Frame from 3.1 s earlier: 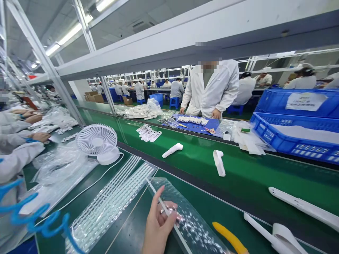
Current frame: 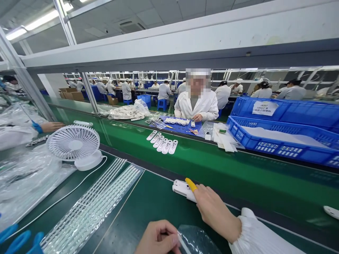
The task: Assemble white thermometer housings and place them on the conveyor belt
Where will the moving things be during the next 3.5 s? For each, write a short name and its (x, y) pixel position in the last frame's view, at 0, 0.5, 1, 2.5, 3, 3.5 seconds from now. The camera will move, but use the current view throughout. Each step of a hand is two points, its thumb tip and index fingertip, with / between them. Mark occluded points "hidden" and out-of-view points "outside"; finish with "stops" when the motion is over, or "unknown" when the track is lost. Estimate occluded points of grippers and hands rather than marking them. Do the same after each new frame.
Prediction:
white thermometer housing shell: (186, 191) (195, 201) stops
white thermometer housing shell: (185, 185) (196, 192) stops
clear sheet of round films: (197, 241) (189, 251) (190, 245) (188, 246) (174, 231) (174, 231)
thin white backing strip: (183, 244) (185, 247) hidden outside (191, 251) outside
left hand: (182, 232)/(181, 241) (185, 237)/(182, 246) outside (156, 222)/(163, 206) (184, 251)/outside (181, 253)/outside

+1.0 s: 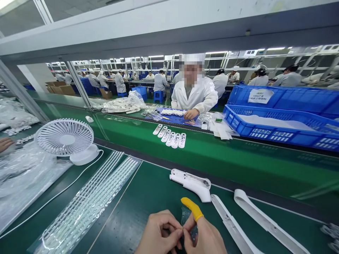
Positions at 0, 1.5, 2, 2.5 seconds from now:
clear sheet of round films: (186, 224) (185, 225) (171, 214) (171, 214)
thin white backing strip: hidden (195, 235) (187, 229) (185, 233)
left hand: (189, 232)/(183, 236) (155, 207)/(161, 193) (181, 230)/(185, 236) (179, 231)/(186, 238)
right hand: (188, 227)/(188, 231) (208, 218)/(215, 225) (194, 220)/(196, 221) (192, 226)/(189, 233)

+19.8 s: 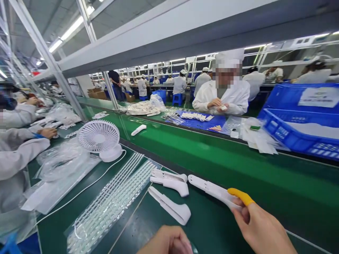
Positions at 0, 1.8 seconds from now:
white thermometer housing shell: (215, 191) (223, 216)
right hand: (233, 206)/(243, 221) outside

